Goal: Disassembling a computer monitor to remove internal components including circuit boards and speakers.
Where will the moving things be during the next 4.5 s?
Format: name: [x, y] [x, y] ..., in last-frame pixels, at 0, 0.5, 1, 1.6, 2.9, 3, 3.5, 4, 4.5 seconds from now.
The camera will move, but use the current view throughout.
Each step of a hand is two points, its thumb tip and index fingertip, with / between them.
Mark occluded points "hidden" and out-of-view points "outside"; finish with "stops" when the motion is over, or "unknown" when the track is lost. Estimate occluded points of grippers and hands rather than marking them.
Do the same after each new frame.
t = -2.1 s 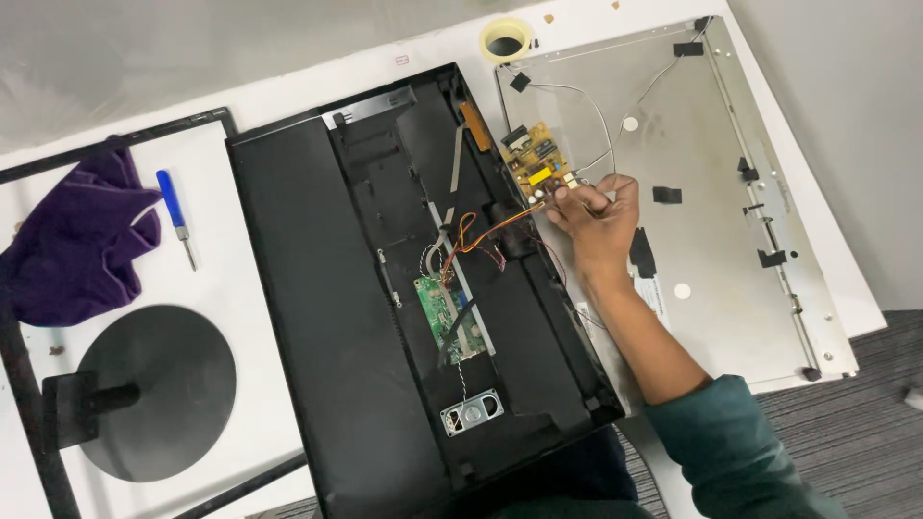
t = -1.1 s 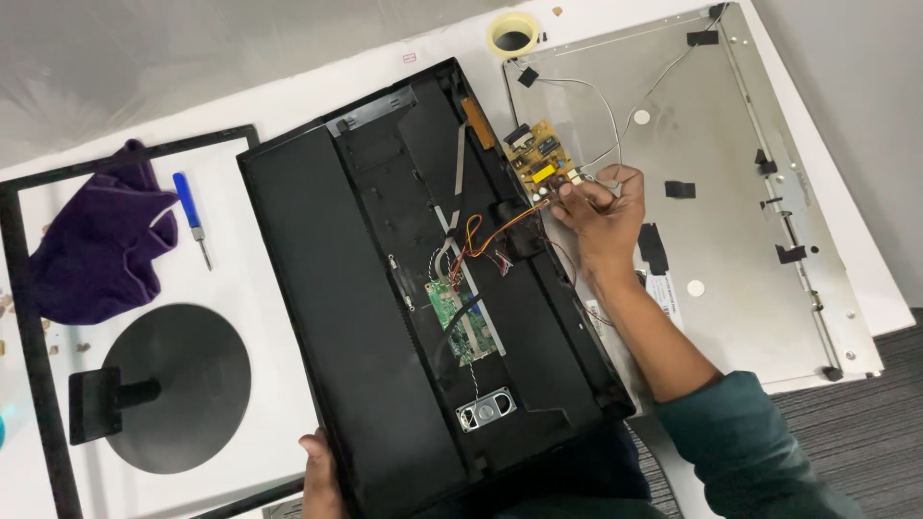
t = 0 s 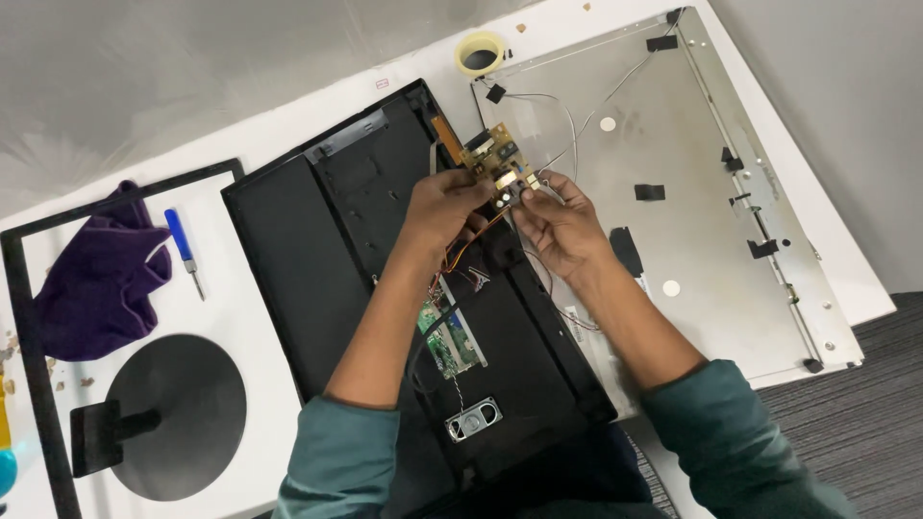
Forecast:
yellow power circuit board: [499, 166] [505, 163] [499, 170] [500, 175] [406, 204] [398, 204] [377, 203] stops
small speaker with red wire: hidden [604, 301] [604, 301] [604, 301] hidden hidden [565, 252] [590, 291] [590, 291]
white backlight wires: [571, 124] [584, 126] [578, 132] [582, 130] [610, 131] stops
left hand: [488, 183]/[486, 187] [499, 182]/[493, 171] [524, 197]/[499, 162] [524, 203]/[491, 172] [428, 208]/[402, 193] [421, 208]/[407, 195] [388, 204]/[384, 200] [378, 213]/[376, 202] [353, 202]/[368, 206]
right hand: [529, 195]/[536, 176] [549, 193]/[545, 184] [545, 191]/[543, 187] [544, 198]/[543, 193] [543, 274]/[535, 245] [540, 267]/[532, 240] [536, 250]/[525, 228] [489, 309]/[478, 285] [536, 330]/[526, 298]

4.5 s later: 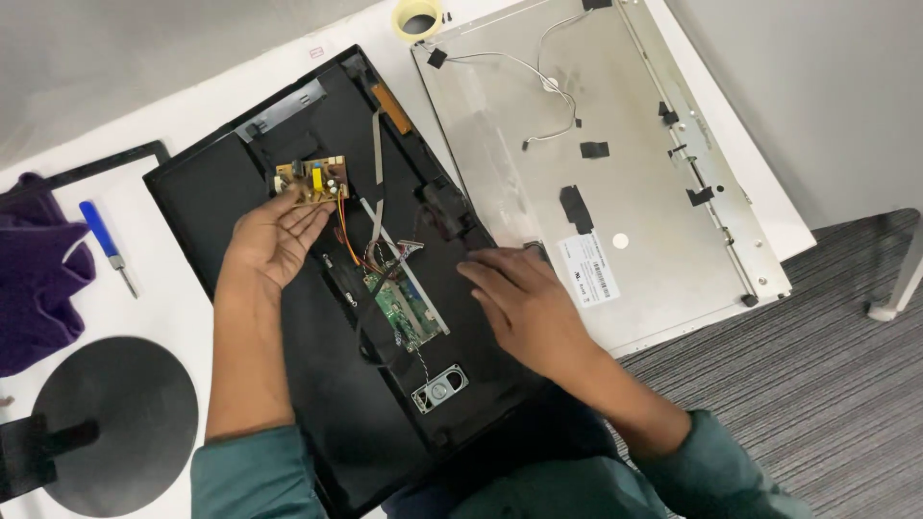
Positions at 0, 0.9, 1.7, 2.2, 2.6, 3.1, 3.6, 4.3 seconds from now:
yellow power circuit board: [312, 180] [292, 201] [225, 268] stops
black monitor back casing: [353, 281] [353, 281] [309, 298] [327, 308] [362, 302] [341, 323] [322, 332] [326, 339]
small speaker with red wire: [537, 255] [522, 280] [349, 388] [296, 430] outside outside outside [209, 512]
left hand: [292, 187]/[309, 191] [240, 207]/[304, 218] [295, 462]/[283, 454] [310, 412]/[246, 410] [294, 429]/[277, 421] [239, 444]/[229, 428] [227, 442]/[196, 434] [343, 391]/[353, 393]
right hand: [480, 295]/[466, 263] [550, 273]/[531, 231] [465, 294]/[451, 273] [434, 316]/[434, 299] [477, 239]/[470, 205] [477, 281]/[465, 251] [457, 291]/[450, 253] [396, 402]/[368, 343]

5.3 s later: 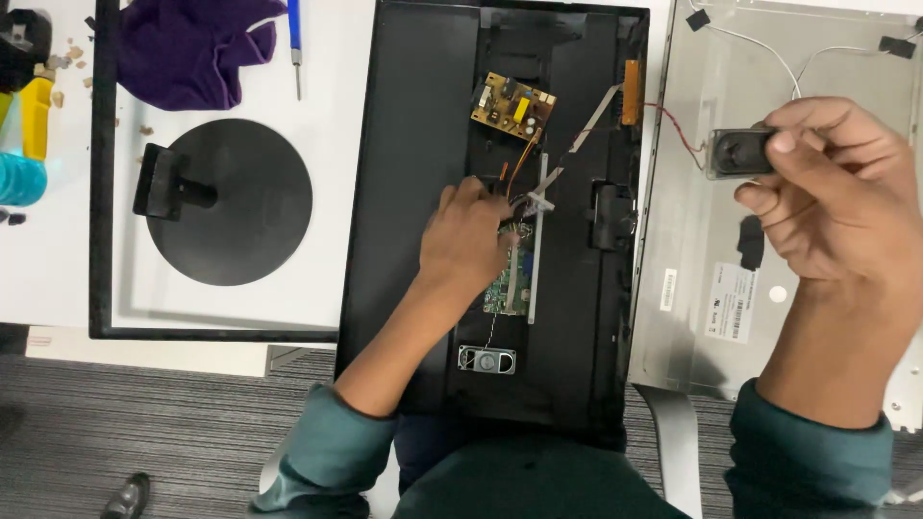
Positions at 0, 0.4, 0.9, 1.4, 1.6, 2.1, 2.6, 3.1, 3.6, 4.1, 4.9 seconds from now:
yellow power circuit board: [512, 107] [512, 107] [512, 107] [531, 98] [527, 95] [469, 92] [449, 105] [449, 108] [445, 97] [463, 125] [407, 134]
small speaker with red wire: [744, 153] [859, 152] [908, 5] outside outside [524, 22] [509, 45] [508, 46] [514, 55] stops
black display cable with white connector: [519, 213] [468, 204] [505, 229] [465, 255] stops
left hand: [513, 238]/[503, 219] [478, 218]/[473, 219] [511, 253]/[463, 272] [503, 140]/[530, 77] [503, 136]/[526, 75] [464, 133]/[465, 92] [456, 156]/[444, 113] [459, 159]/[442, 115] [456, 154]/[439, 94] [470, 162]/[453, 93] [435, 166]/[391, 107]
right hand: [782, 136]/[775, 128] [872, 149]/[867, 161] outside outside outside [525, 69]/[507, 8] [513, 86]/[499, 23] [507, 87]/[494, 20] [529, 125]/[519, 114] [554, 158]/[542, 131] [517, 116]/[519, 98]

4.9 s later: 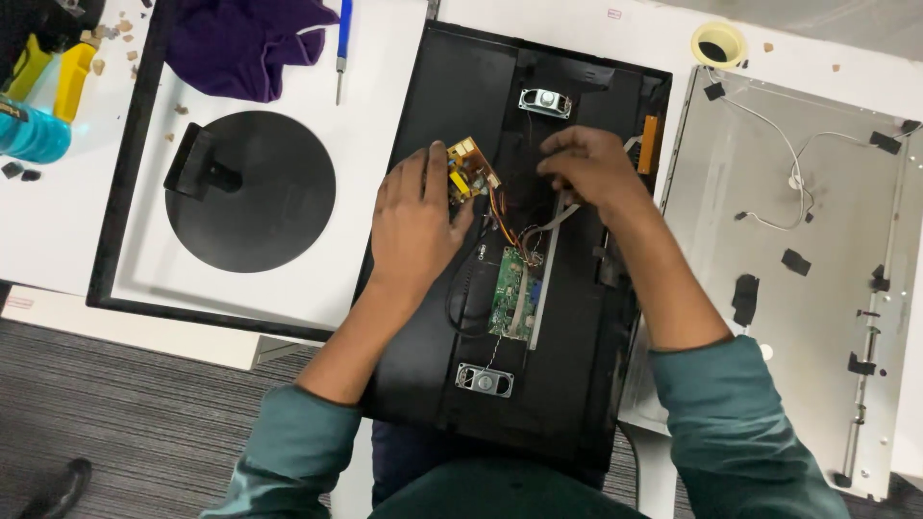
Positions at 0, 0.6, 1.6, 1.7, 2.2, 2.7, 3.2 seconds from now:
yellow power circuit board: [461, 173] [464, 172] [535, 206] [538, 208] [528, 203] [533, 174] [513, 169]
left hand: [466, 201]/[436, 141] [467, 202]/[441, 142] [548, 235]/[524, 179] [549, 239]/[528, 182] [516, 227]/[517, 151] [516, 220]/[519, 131] [497, 212]/[499, 139]
right hand: [546, 165]/[549, 148] [524, 191]/[535, 187] [616, 190]/[642, 170] [585, 216]/[606, 157] [535, 237]/[518, 153] [532, 206]/[534, 136] [593, 176]/[564, 159]

